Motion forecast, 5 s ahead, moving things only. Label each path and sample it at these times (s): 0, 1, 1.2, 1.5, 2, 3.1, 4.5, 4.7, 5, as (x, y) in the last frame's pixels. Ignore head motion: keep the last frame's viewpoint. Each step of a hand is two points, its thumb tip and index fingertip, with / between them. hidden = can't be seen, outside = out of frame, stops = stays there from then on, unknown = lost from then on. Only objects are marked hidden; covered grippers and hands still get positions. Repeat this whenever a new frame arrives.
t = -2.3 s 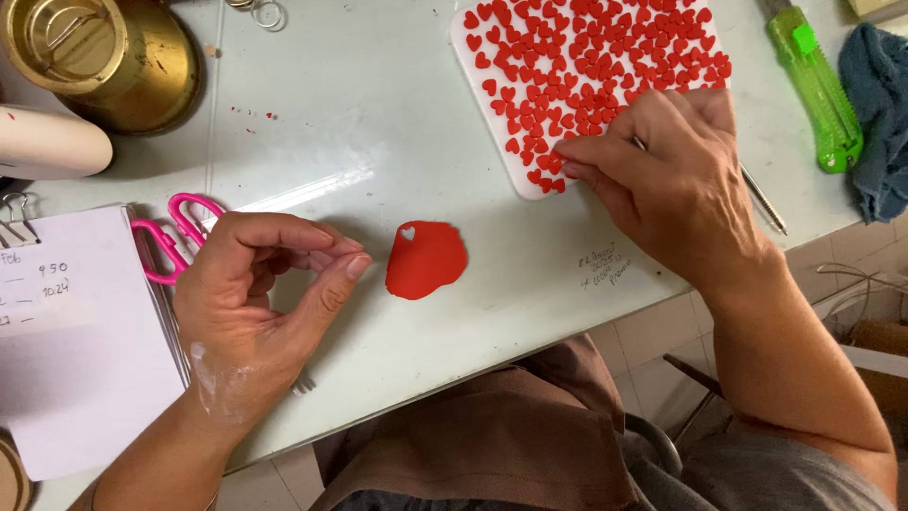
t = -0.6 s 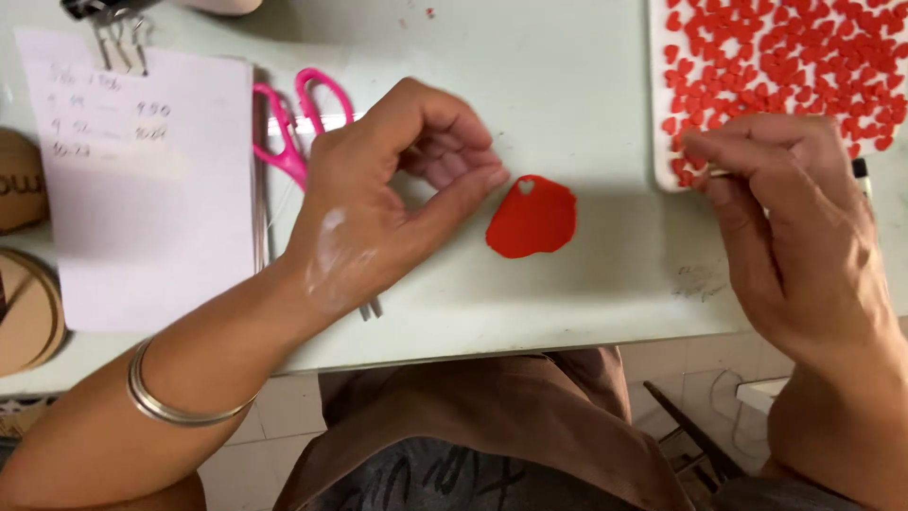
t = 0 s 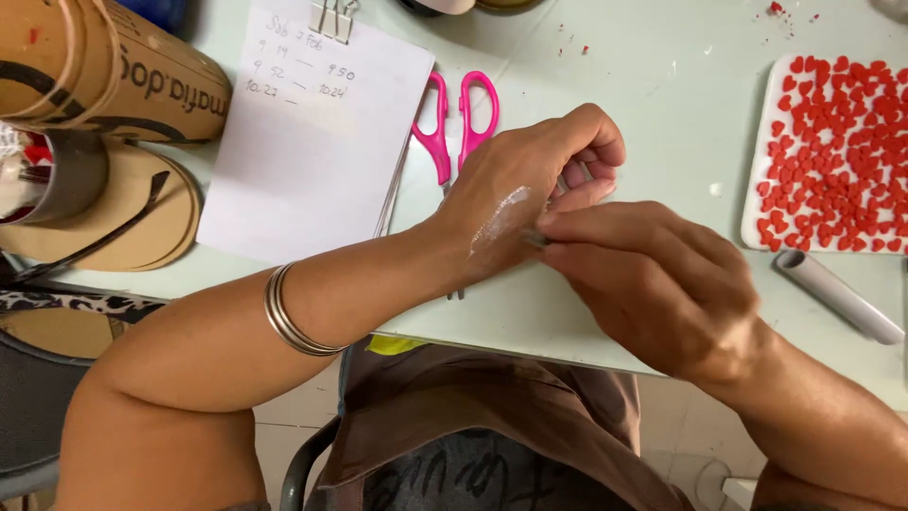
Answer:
small metal heart cutter: (535, 238) (609, 218) (608, 219) (608, 219) (612, 216) (662, 188) hidden hidden hidden
left hand: (579, 194)/(601, 185) (598, 155)/(590, 141) (591, 157)/(587, 143) (593, 159)/(590, 143) (594, 166)/(595, 148) (620, 218)/(633, 190) unknown
right hand: (549, 251)/(555, 251) (638, 229)/(618, 228) (642, 224)/(618, 231) (648, 226)/(615, 230) (630, 223)/(615, 233) (677, 194)/(683, 181) (808, 248)/(764, 237) (800, 253)/(755, 244) (809, 272)/(746, 246)

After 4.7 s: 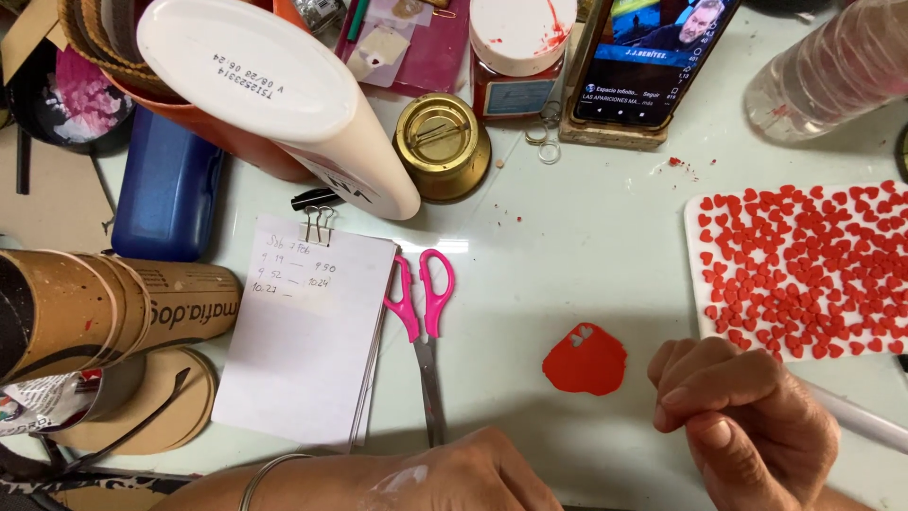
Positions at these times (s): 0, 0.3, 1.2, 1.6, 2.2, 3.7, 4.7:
small metal heart cutter: hidden hidden (598, 343) (598, 334) (586, 325) hidden hidden
small red clay heart: hidden hidden (582, 343) (581, 336) (576, 326) hidden hidden
right hand: (707, 426)/(677, 410) (715, 449)/(669, 412) (613, 343)/(607, 328) (616, 337)/(607, 318) (595, 334)/(582, 312) (727, 243)/(711, 239) (728, 239)/(707, 227)

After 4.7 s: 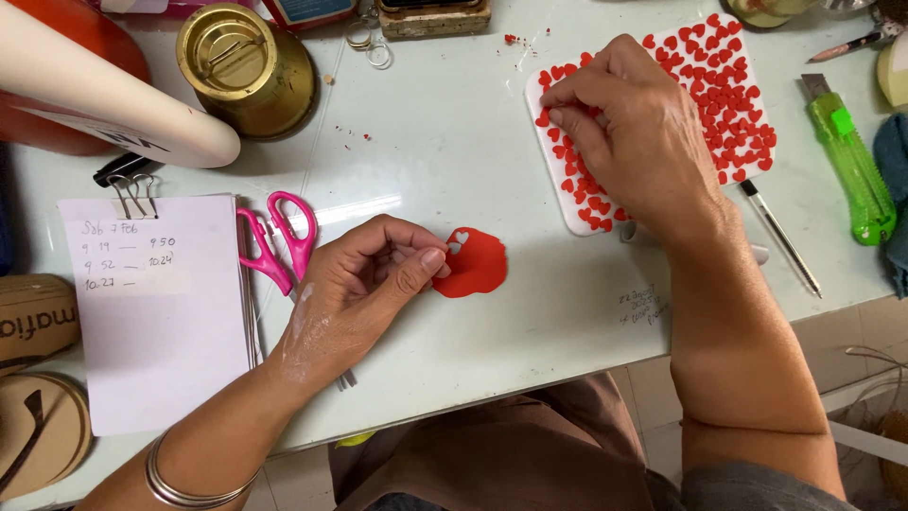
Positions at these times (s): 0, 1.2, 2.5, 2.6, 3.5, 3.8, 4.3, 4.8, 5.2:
gray tube roller: (758, 254) (758, 254) (758, 254) (758, 254) (699, 237) (646, 267) (504, 277) (511, 238) (501, 270)
small red clay heart: hidden (550, 80) (512, 131) (512, 131) hidden hidden hidden hidden hidden
left hand: (436, 263)/(442, 255) (436, 260)/(442, 257) (410, 264)/(407, 247) (422, 287)/(408, 252) (412, 258)/(402, 238) (408, 262)/(372, 201) (471, 230)/(455, 167) (465, 157)/(452, 149) (470, 222)/(466, 158)
right hand: (568, 106)/(546, 100) (571, 80)/(547, 53) (484, 214)/(473, 189) (471, 229)/(459, 205) (717, 258)/(737, 235) (679, 279)/(695, 265) (530, 281)/(540, 267) (553, 203)/(567, 235) (530, 267)/(558, 276)

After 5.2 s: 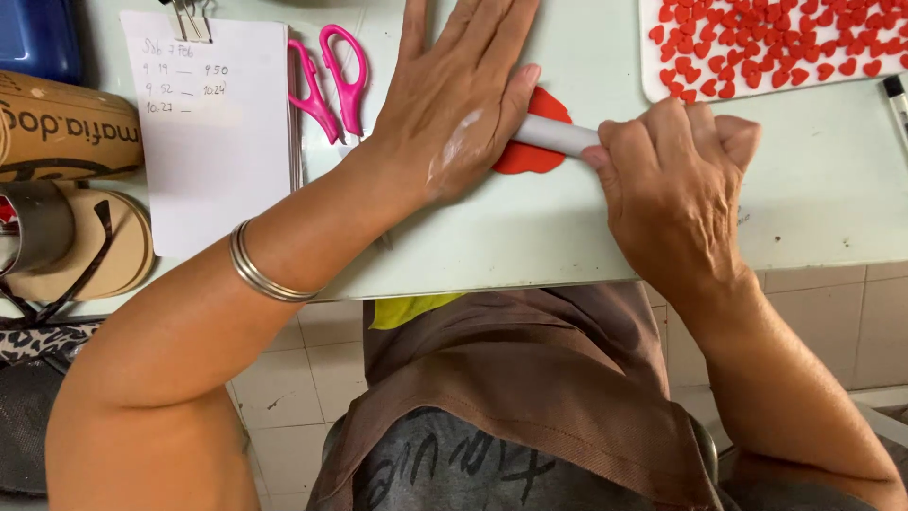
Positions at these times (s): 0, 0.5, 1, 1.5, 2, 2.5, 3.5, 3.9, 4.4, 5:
flat red clay sheet: (532, 132) (532, 132) (534, 141) (531, 141) (543, 133) (592, 146) (550, 144) (552, 147) (602, 146) (570, 195)
gray tube roller: (556, 136) (554, 171) (664, 196) (808, 172) (808, 172) (808, 172) (815, 155) (832, 158) (841, 153) (567, 235)
left hand: (531, 66)/outside (517, 133)/(530, 57) (550, 113)/(575, 82) (530, 208)/(579, 110) (526, 147)/(527, 156) (547, 101)/(554, 129) (526, 137)/(533, 85) (525, 144)/(516, 90) (558, 200)/(615, 190) (549, 258)/(542, 184)
right hand: (591, 135)/(621, 153) (567, 194)/(619, 192) (699, 223)/(738, 199) (834, 218)/(867, 188) (848, 238)/(835, 210) (742, 203)/(757, 211) (800, 171)/(842, 132) (841, 166)/(866, 140) (853, 174)/(882, 144) (597, 241)/(594, 212)

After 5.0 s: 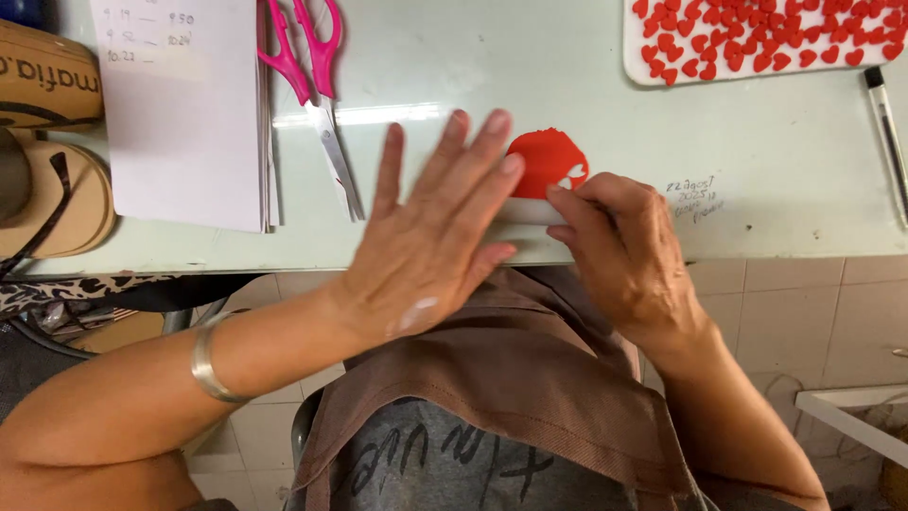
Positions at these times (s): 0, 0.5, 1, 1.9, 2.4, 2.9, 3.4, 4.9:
flat red clay sheet: (546, 165) (546, 165) (546, 165) (546, 165) (546, 165) (528, 175) (485, 79) (494, 78)
gray tube roller: (536, 212) (553, 150) (537, 184) (682, 170) (751, 131) stops
left hand: (520, 236)/(513, 158) (527, 59)/outside (514, 142)/(525, 64) (519, 100)/(525, 59) (547, 106)/(538, 89) (526, 158)/(530, 110) (478, 68)/(484, 19) (504, 62)/outside
right hand: (570, 222)/(567, 192) (626, 105)/(584, 73) (590, 181)/(555, 152) (688, 189)/(720, 154) (589, 155)/(593, 125) (551, 145)/(557, 138) outside (406, 64)/(393, 51)

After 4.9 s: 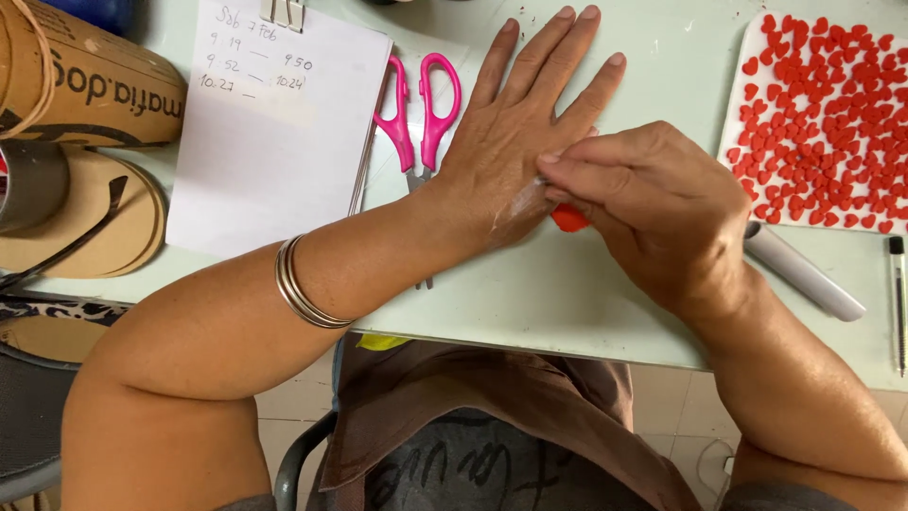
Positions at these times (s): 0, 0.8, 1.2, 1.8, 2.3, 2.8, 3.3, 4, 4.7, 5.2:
small metal heart cutter: (543, 183) (648, 124) (625, 166) (621, 168) (621, 169) (629, 166) (635, 169) (666, 138) (696, 177) hidden
left hand: (604, 170)/(617, 63) (582, 120)/(601, 51) (585, 157)/(606, 62) (581, 162)/(604, 63) (582, 166)/(604, 64) (580, 169)/(605, 63) (587, 160)/(607, 65) (635, 145)/(657, 79) (704, 206)/(752, 141) unknown
right hand: (553, 180)/(546, 167) (637, 120)/(649, 117) (632, 161)/(636, 151) (629, 167)/(632, 160) (635, 164)/(629, 165) (640, 165)/(636, 157) (656, 162)/(645, 148) (675, 151)/(659, 130) (707, 204)/(720, 171) outside/(886, 262)

